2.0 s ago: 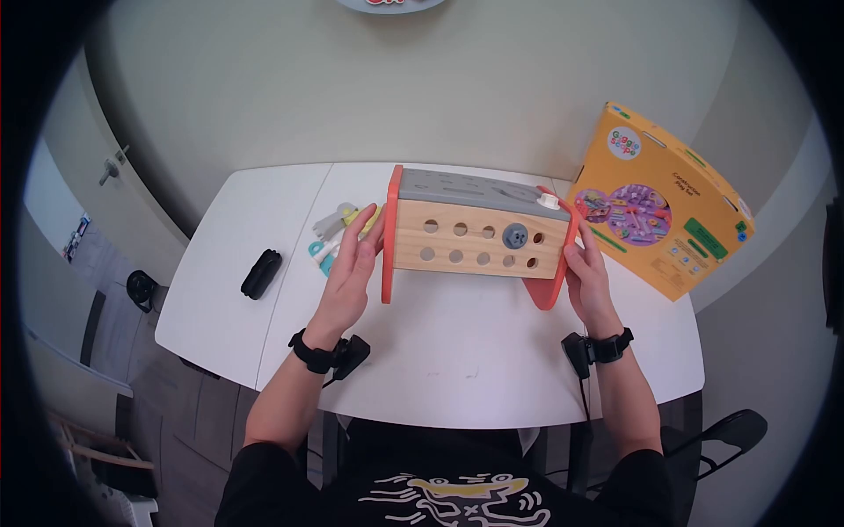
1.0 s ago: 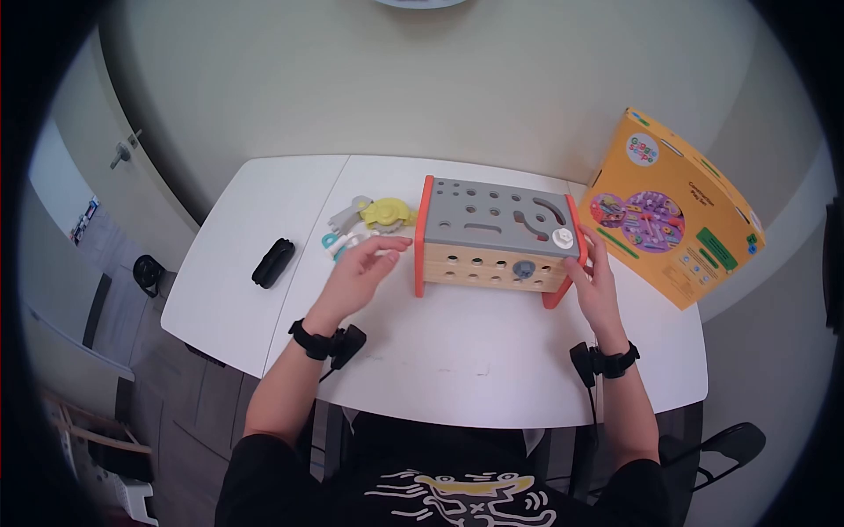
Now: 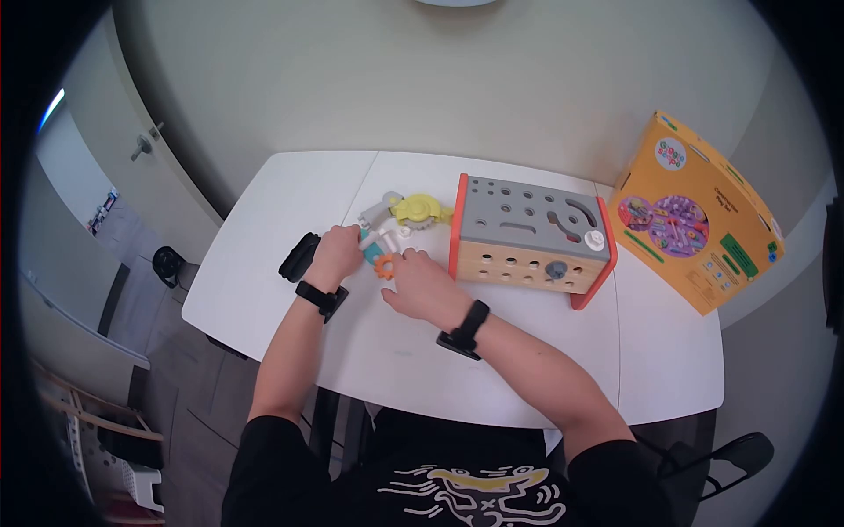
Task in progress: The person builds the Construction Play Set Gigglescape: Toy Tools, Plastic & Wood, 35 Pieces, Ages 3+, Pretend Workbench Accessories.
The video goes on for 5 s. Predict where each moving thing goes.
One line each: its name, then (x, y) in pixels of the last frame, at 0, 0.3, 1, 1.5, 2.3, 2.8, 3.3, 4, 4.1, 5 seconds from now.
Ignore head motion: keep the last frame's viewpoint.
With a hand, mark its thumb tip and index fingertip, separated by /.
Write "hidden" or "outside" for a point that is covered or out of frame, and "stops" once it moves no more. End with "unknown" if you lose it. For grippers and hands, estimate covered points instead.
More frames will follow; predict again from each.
orange toy gear: (384, 266) (380, 268) (386, 250) (441, 286) (512, 288) (520, 276) (519, 273) (522, 296) stops
white toy bolt: hidden (364, 241) (378, 242) (441, 294) (511, 281) (513, 280) (524, 303) stops
yellow-green toy circular saw: (413, 209) (413, 209) (413, 209) (413, 209) (413, 209) (413, 209) (413, 209) (413, 209) (418, 213) (433, 140)
left hand: (355, 245)/(356, 240) (358, 251)/(353, 242) (387, 251)/(378, 233) (446, 294)/(426, 280) (509, 307)/(531, 238) (512, 282)/(538, 241) (509, 264)/(519, 237) (378, 239)/(389, 229) (380, 229)/(388, 217) (407, 168)/(400, 159)
right hand: (389, 287)/(400, 267) (388, 275)/(395, 261) (387, 272)/(389, 243) (441, 303)/(455, 273) (511, 296)/(520, 277) (516, 284)/(518, 260) (532, 285)/(535, 255) (537, 273)/(537, 238) (537, 275)/(538, 238) (550, 290)/(546, 256)

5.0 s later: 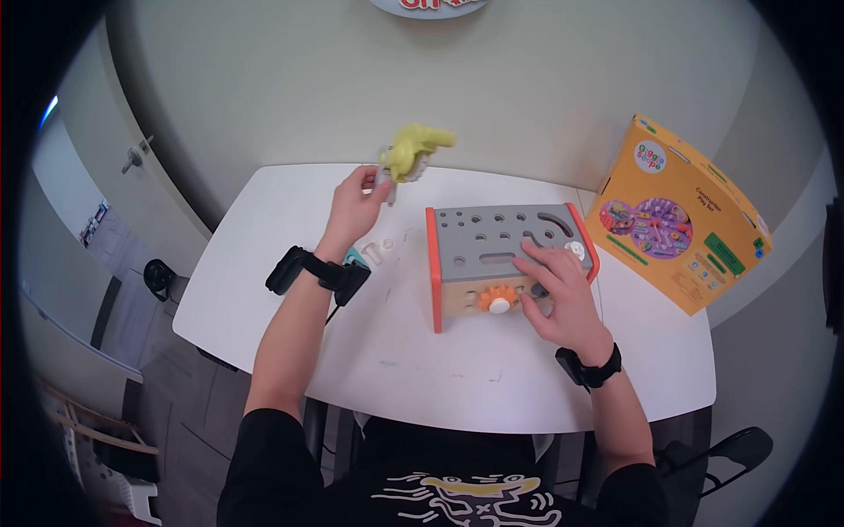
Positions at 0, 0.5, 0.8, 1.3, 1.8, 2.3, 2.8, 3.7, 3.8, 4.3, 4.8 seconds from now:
wooden toy workbench with red ends: (508, 261) (511, 261) (511, 263) (510, 263) (507, 265) (509, 264) (510, 262) (493, 247) (494, 249) (497, 262) (504, 266)
orange toy gear: (497, 298) (497, 298) (497, 298) (497, 298) (516, 300) (517, 301) (509, 298) (484, 211) (483, 214) (481, 223) (479, 222)
white toy bolt: (498, 304) (498, 304) (498, 304) (498, 304) (520, 307) (521, 306) (519, 304) (484, 202) (483, 205) (482, 213) (480, 214)
yellow-green toy circular saw: (410, 152) (466, 187) (462, 201) (465, 203) (491, 207) (491, 206) (489, 199) (432, 164) (435, 170) (437, 190) (438, 190)
white toy bolt: (372, 252) (372, 252) (372, 252) (372, 252) (377, 256) (414, 256) (428, 248) (420, 250) (421, 255) (418, 273) (427, 273)
left hand: (388, 179)/(381, 170) (449, 204)/(447, 181) (447, 216)/(444, 189) (383, 214)/(388, 205) (367, 259)/(376, 246) (414, 265)/(413, 250) (429, 251)/(426, 236) (418, 254)/(415, 244) (419, 259)/(417, 248) (412, 266)/(412, 257) (384, 248)/(391, 236)
right hand: (528, 294)/(522, 261) (528, 294)/(523, 263) (528, 292)/(523, 263) (536, 290)/(522, 262) (546, 286)/(532, 257) (532, 307)/(514, 261) (526, 302)/(497, 265) (508, 248)/(460, 186) (507, 251)/(459, 192) (506, 257)/(461, 204) (484, 249)/(475, 192)

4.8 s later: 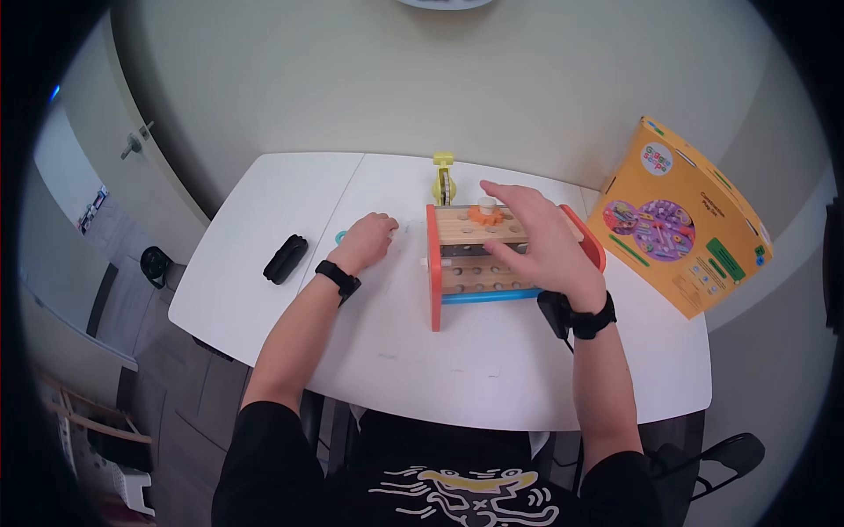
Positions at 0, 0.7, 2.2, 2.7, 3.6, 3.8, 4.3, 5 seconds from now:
white toy nut: (393, 232) (442, 214) (457, 265) (451, 262) (447, 264) stops
left hand: (386, 237)/(393, 225) (434, 220)/(442, 202) (421, 268)/(421, 255) (420, 257)/(422, 259) (418, 263)/(419, 258) (417, 266)/(421, 258) (417, 262)/(419, 257) (422, 268)/(423, 262)
right hand: (492, 239)/(486, 181) (461, 245)/(459, 212) (463, 271)/(466, 262) (456, 264)/(458, 254) (453, 264)/(450, 251) stops

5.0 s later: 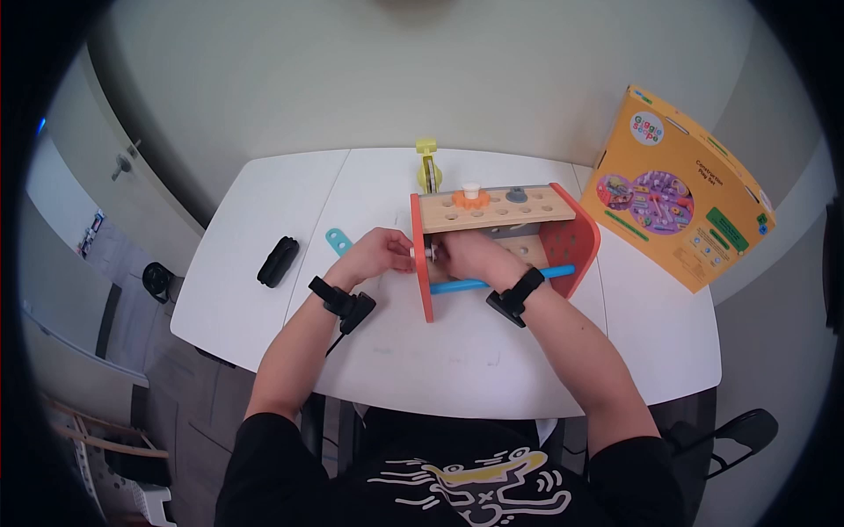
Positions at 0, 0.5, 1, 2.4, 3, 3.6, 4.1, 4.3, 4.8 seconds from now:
left hand: (412, 257)/(414, 251) (407, 252)/(411, 248) (407, 251)/(411, 244) (407, 250)/(406, 246) (407, 250)/(410, 245) (408, 253)/(413, 246) (409, 252)/(411, 245) (403, 245)/(406, 237) (400, 193)/(419, 213)
right hand: (445, 250)/(438, 243) (443, 249)/(435, 239) (441, 257)/(431, 241) (441, 256)/(435, 245) (440, 256)/(432, 242) (440, 254)/(431, 242) (447, 266)/(446, 255) (503, 251)/(500, 237) (582, 196)/(554, 206)

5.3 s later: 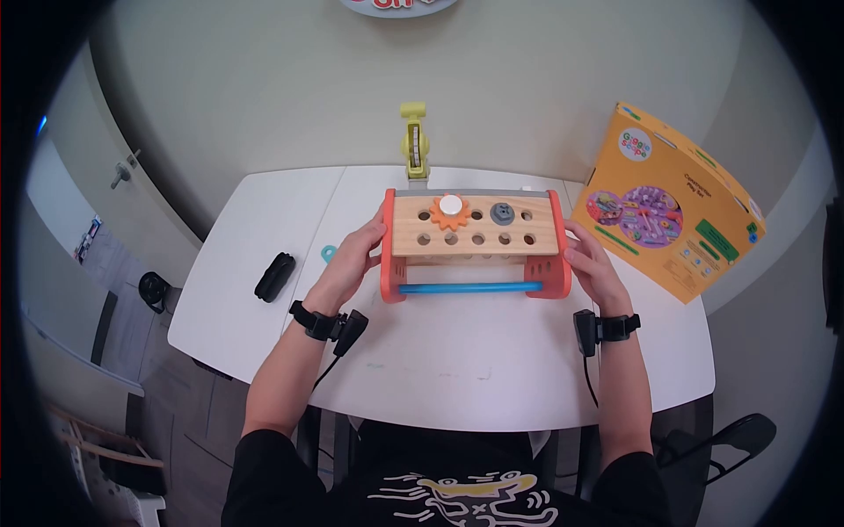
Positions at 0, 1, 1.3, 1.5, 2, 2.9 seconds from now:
orange toy gear: (450, 212) (455, 259) (461, 267) stops
white toy bolt: (451, 206) (455, 268) (461, 275) stops
yellow-green toy circular saw: (414, 141) (415, 155) (420, 165) stops
teal strip with holes: (330, 254) (330, 254) (330, 254) (330, 254) (343, 268) (420, 234)
left hand: (380, 217)/(390, 200) (387, 242)/(393, 218) (391, 251)/(400, 220) (392, 263)/(401, 219) (325, 265)/(337, 256) (390, 237)/(417, 220)
right hand: (564, 247)/(552, 218) (550, 290)/(548, 245) (551, 284)/(550, 247) (552, 281)/(551, 249) stops

